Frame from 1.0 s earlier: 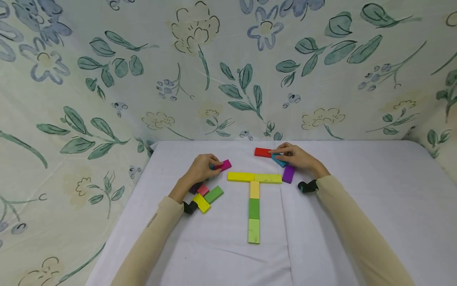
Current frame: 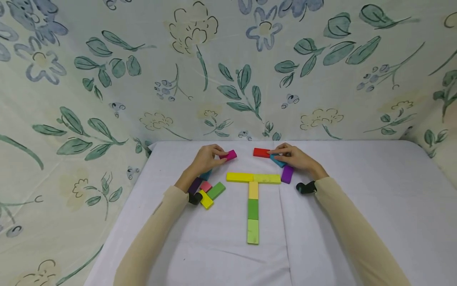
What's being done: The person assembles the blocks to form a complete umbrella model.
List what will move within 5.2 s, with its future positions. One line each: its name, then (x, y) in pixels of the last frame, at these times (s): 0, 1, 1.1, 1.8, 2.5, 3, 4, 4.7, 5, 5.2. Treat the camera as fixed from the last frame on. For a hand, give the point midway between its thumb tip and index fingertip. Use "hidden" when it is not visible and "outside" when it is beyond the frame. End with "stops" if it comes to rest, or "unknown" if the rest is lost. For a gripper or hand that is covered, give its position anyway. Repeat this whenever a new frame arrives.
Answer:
magenta block: (229, 156) (244, 151) stops
left hand: (230, 158) (247, 152) (247, 152) (248, 153) (247, 153) (247, 153) (243, 152) (211, 162) (210, 170) (211, 173)

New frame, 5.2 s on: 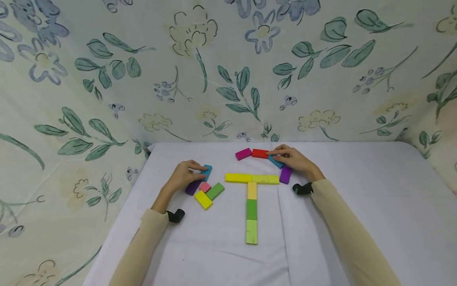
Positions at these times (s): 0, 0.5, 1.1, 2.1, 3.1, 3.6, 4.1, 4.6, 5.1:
blue block: (206, 172) (207, 172) (206, 169) (221, 162) (223, 165) (227, 163) stops
left hand: (210, 173) (211, 172) (211, 171) (225, 163) (228, 166) (231, 164) (232, 163) stops

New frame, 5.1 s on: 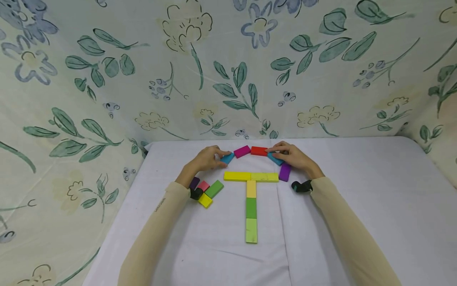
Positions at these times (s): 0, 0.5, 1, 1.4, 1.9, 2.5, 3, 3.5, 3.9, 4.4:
dark purple block: (194, 183) (194, 183) (194, 183) (194, 183) (194, 183) (194, 183) (191, 187) (190, 182) (205, 171) (216, 172)
left hand: (233, 160) (233, 160) (233, 160) (233, 159) (232, 158) (199, 175) (195, 187) (194, 183) (209, 172) (221, 172)

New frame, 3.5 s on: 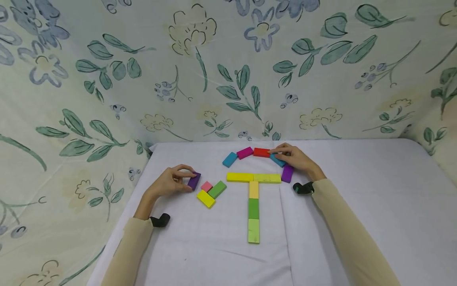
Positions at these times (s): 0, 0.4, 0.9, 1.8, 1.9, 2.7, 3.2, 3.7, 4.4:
dark purple block: (193, 181) (208, 171) (219, 172) stops
left hand: (197, 184) (212, 173) (223, 173) stops

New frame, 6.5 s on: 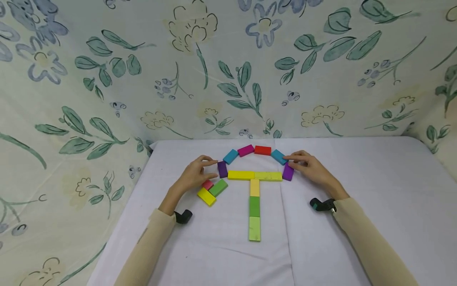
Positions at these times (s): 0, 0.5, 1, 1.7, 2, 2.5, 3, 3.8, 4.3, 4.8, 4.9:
green block: (218, 188) (218, 188) (219, 186) (237, 233) (240, 244) (239, 243) (241, 246) (243, 245) stops
left hand: (221, 169) (224, 189) (224, 188) (241, 237) (243, 249) (243, 246) (244, 248) (243, 244) stops

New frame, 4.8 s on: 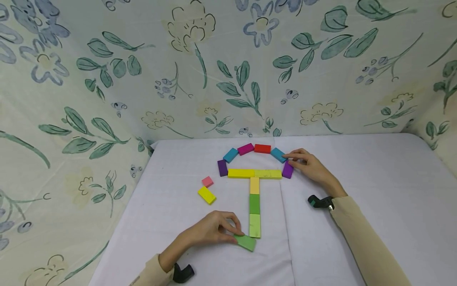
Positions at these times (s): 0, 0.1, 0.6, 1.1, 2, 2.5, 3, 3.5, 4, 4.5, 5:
yellow block: (207, 195) (207, 195) (207, 195) (207, 195) (207, 196) (206, 197) (207, 203) (214, 219) (221, 227) (224, 228) (224, 228)
left hand: (244, 241) (244, 241) (245, 242) (240, 230) (208, 195) (209, 196) (209, 203) (216, 218) (224, 225) (228, 227) (228, 228)

